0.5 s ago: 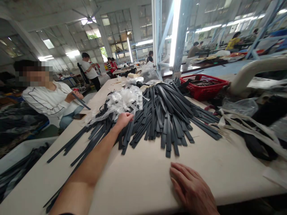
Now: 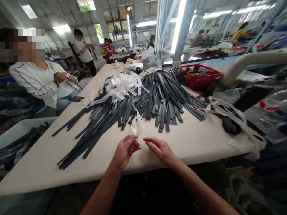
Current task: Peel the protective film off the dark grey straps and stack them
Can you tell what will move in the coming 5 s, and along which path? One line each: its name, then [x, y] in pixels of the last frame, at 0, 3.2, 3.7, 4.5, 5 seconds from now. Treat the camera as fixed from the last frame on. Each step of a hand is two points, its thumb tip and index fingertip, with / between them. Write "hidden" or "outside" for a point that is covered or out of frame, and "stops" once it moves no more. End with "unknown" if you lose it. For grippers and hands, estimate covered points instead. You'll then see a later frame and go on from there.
clear plastic film sleeve: [135, 122] [139, 138] [126, 136] [105, 133] [105, 133]
dark grey strap: hidden hidden [163, 115] [167, 141] [168, 144]
left hand: [134, 137]/[137, 138] [133, 169]/[133, 174] unknown
right hand: [148, 143]/[144, 142] [137, 149]/[140, 157] [164, 122]/[158, 122] [148, 152]/[144, 146] [143, 153]/[139, 142]

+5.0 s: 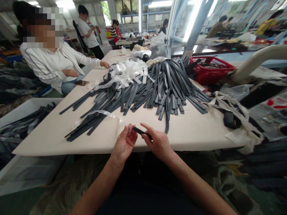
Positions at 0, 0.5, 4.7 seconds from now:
clear plastic film sleeve: [109, 114] [105, 114] [134, 174]
dark grey strap: [167, 130] [164, 134] [140, 182]
left hand: [127, 127]/[130, 126] [124, 128]/[125, 128] [122, 122]/[124, 117]
right hand: [143, 135]/[140, 125] [149, 146]/[146, 132] [178, 163]/[168, 168]

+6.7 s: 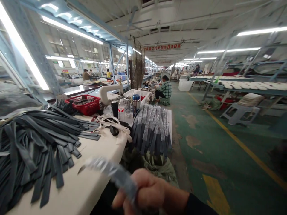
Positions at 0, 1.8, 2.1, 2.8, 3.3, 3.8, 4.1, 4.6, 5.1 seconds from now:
dark grey strap: hidden [133, 116] [130, 123] hidden hidden hidden hidden hidden hidden
dark grey strap: hidden hidden hidden [43, 197] [74, 169] [76, 166] [78, 165] [54, 186] outside

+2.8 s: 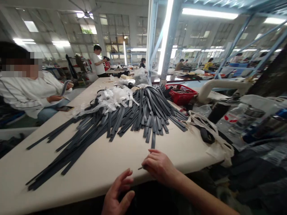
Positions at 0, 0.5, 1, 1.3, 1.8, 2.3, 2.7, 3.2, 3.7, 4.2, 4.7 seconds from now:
dark grey strap: [153, 142] [168, 141] [167, 139] [168, 140] [160, 142] [128, 163] [130, 162] [142, 150] [153, 167] [151, 168] [151, 189]
clear plastic film sleeve: hidden hidden [132, 99] [131, 102] [119, 124] [117, 134] [120, 134] [124, 135] [122, 129] [123, 132] [123, 137]
right hand: [145, 164]/[144, 166] [164, 152]/[162, 154] [172, 150]/[169, 149] [172, 148]/[169, 149] [160, 145]/[156, 150] [120, 153]/[115, 157] [120, 153]/[117, 156] [125, 148]/[121, 150] [143, 164]/[140, 172] [138, 170]/[139, 176] [161, 204]/outside

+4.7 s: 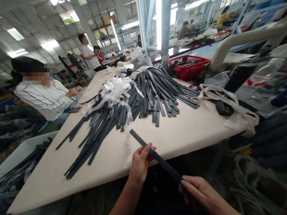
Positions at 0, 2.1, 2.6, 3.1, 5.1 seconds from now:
dark grey strap: [168, 168] [165, 158] [165, 160] [162, 149] [115, 156]
clear plastic film sleeve: [131, 127] [148, 132] [150, 135] [155, 137] [117, 157]
left hand: [149, 147]/[151, 146] [183, 173]/[186, 171] [187, 184]/[193, 182] [182, 202]/[189, 197] [115, 155]/[122, 151]

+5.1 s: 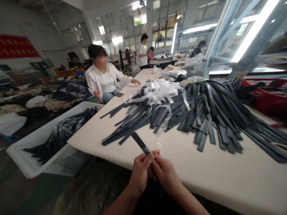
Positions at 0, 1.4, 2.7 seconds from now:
dark grey strap: [149, 154] [157, 165] [151, 200]
clear plastic film sleeve: [151, 156] [169, 180] outside
left hand: [152, 154]/[156, 153] [165, 163]/[174, 164] [144, 169]/[153, 179]
right hand: [149, 159]/[150, 170] [162, 177]/[162, 192] outside

